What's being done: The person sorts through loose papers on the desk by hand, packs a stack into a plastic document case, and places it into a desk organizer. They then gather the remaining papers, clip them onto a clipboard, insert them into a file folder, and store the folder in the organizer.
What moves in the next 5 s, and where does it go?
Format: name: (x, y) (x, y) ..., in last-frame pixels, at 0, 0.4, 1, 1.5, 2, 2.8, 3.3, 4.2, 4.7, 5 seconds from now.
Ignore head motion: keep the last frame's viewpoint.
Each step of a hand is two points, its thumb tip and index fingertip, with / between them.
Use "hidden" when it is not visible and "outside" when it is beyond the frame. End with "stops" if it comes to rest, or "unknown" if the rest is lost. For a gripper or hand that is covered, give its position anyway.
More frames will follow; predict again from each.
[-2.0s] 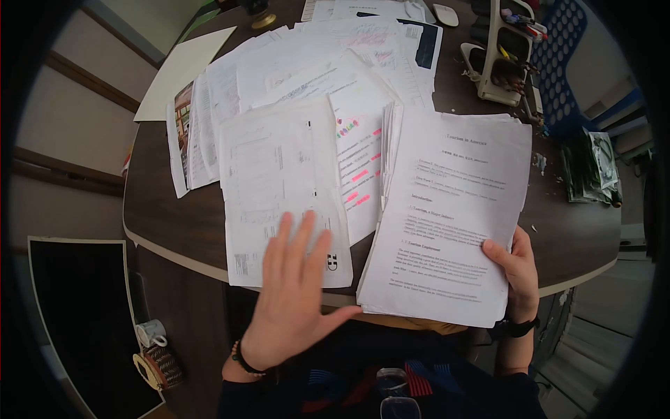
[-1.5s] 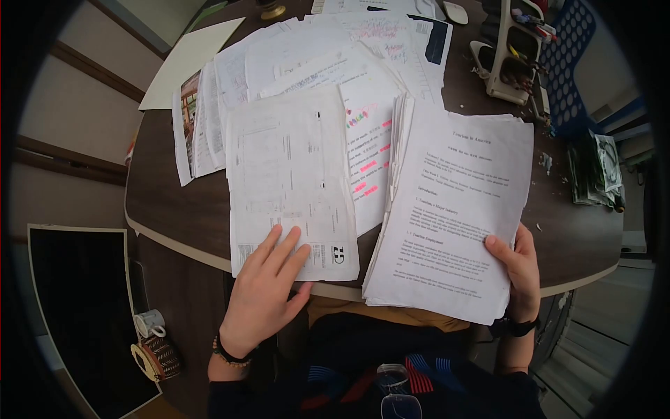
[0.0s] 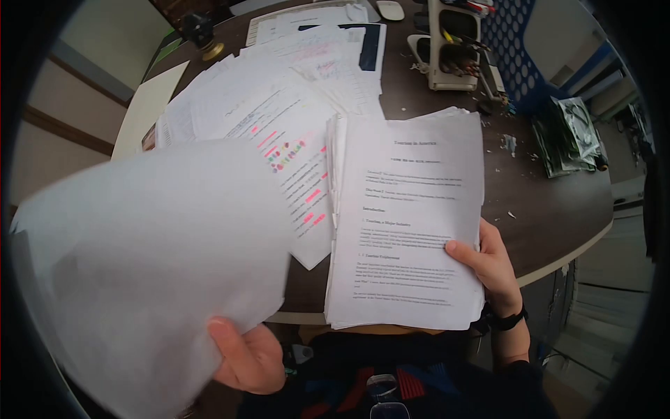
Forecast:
thick stack of white papers: (406, 220) (410, 214) (408, 218) (405, 220) (428, 155) (436, 95) (422, 143) (395, 163) (392, 171) (392, 171)
technical drawing sheet: (152, 262) (419, 226) (418, 221) (410, 221) (433, 146) (435, 112) (426, 140) (397, 161) (394, 169) (394, 169)
sheet with pink highlights and colorful writing: (290, 162) (290, 162) (290, 162) (290, 162) (290, 162) (290, 162) (290, 162) (267, 168) stops
left hand: (217, 322)/(185, 286) (393, 318)/(419, 288) (406, 306)/(407, 272) (415, 321)/(408, 262) (321, 109)/(307, 101) (391, 125)/(380, 94) (245, 146)/(217, 120) (230, 142)/(213, 129) stops
right hand: (452, 242)/(445, 219) (455, 247)/(445, 221) (452, 248)/(445, 218) (452, 242)/(442, 221) (510, 173)/(488, 143) (464, 164)/(464, 126) (458, 152)/(440, 129) (427, 167)/(421, 145) (424, 174)/(417, 154) (422, 173)/(417, 155)

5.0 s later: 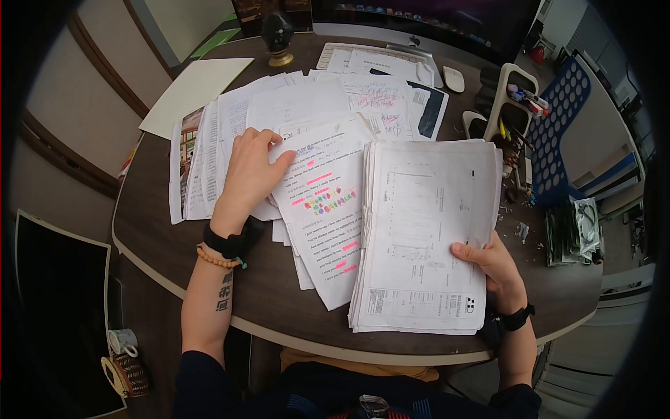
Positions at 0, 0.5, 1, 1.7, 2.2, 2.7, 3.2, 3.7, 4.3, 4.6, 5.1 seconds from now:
sheet with pink highlights and colorful writing: (327, 204) (327, 204) (326, 204) (325, 205) (326, 205) (327, 204) (326, 204) (326, 204) (327, 203) (326, 203) (290, 126)
left hand: (288, 157)/(275, 142) (286, 154)/(275, 143) (279, 149)/(272, 143) (283, 149)/(272, 144) (282, 142)/(271, 139) (288, 132)/(272, 144) (295, 132)/(282, 152) (296, 142)/(272, 159) (299, 148)/(285, 157) (305, 182)/(301, 159) (240, 106)/(260, 100)

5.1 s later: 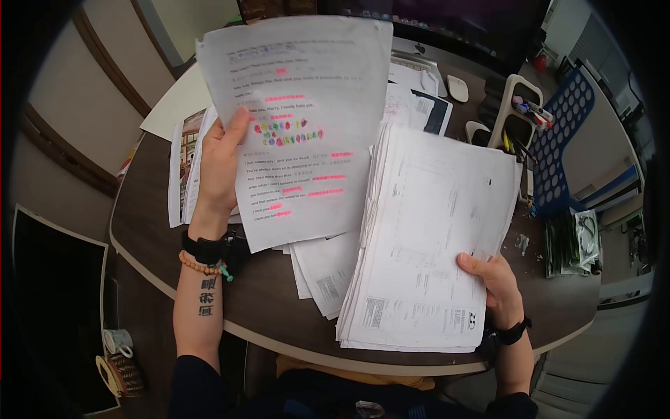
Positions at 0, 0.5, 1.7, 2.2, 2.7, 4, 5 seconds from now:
thick stack of white papers: (431, 243) (396, 340) (448, 335) (448, 336) (448, 336) (451, 335) (454, 333)
sheet with pink highlights and colorful writing: (293, 134) (364, 162) (396, 208) (396, 214) hidden hidden (395, 220)
left hand: (243, 111)/(263, 106) (261, 118)/(303, 108) (296, 189)/(352, 173) (294, 193)/(349, 176) unknown

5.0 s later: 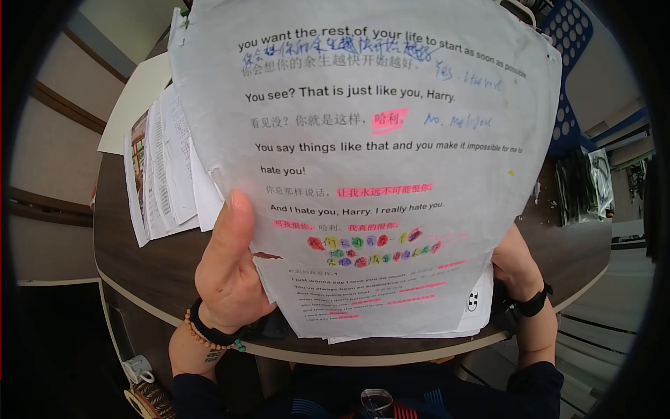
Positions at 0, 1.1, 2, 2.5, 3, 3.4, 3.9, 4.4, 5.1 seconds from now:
left hand: (217, 201)/(285, 152) (213, 204)/(288, 157) (254, 231)/(293, 170) (252, 228)/(299, 172) unknown

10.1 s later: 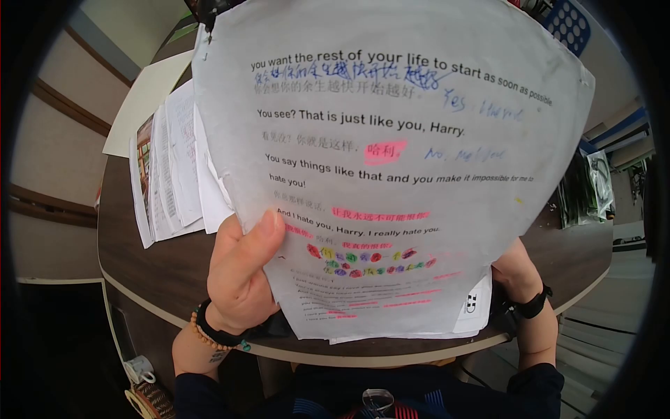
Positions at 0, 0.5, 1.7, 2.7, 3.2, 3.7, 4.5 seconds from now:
left hand: (252, 217)/(307, 184) (257, 228)/(305, 181) (252, 239)/(294, 182) (264, 245)/(297, 182) unknown

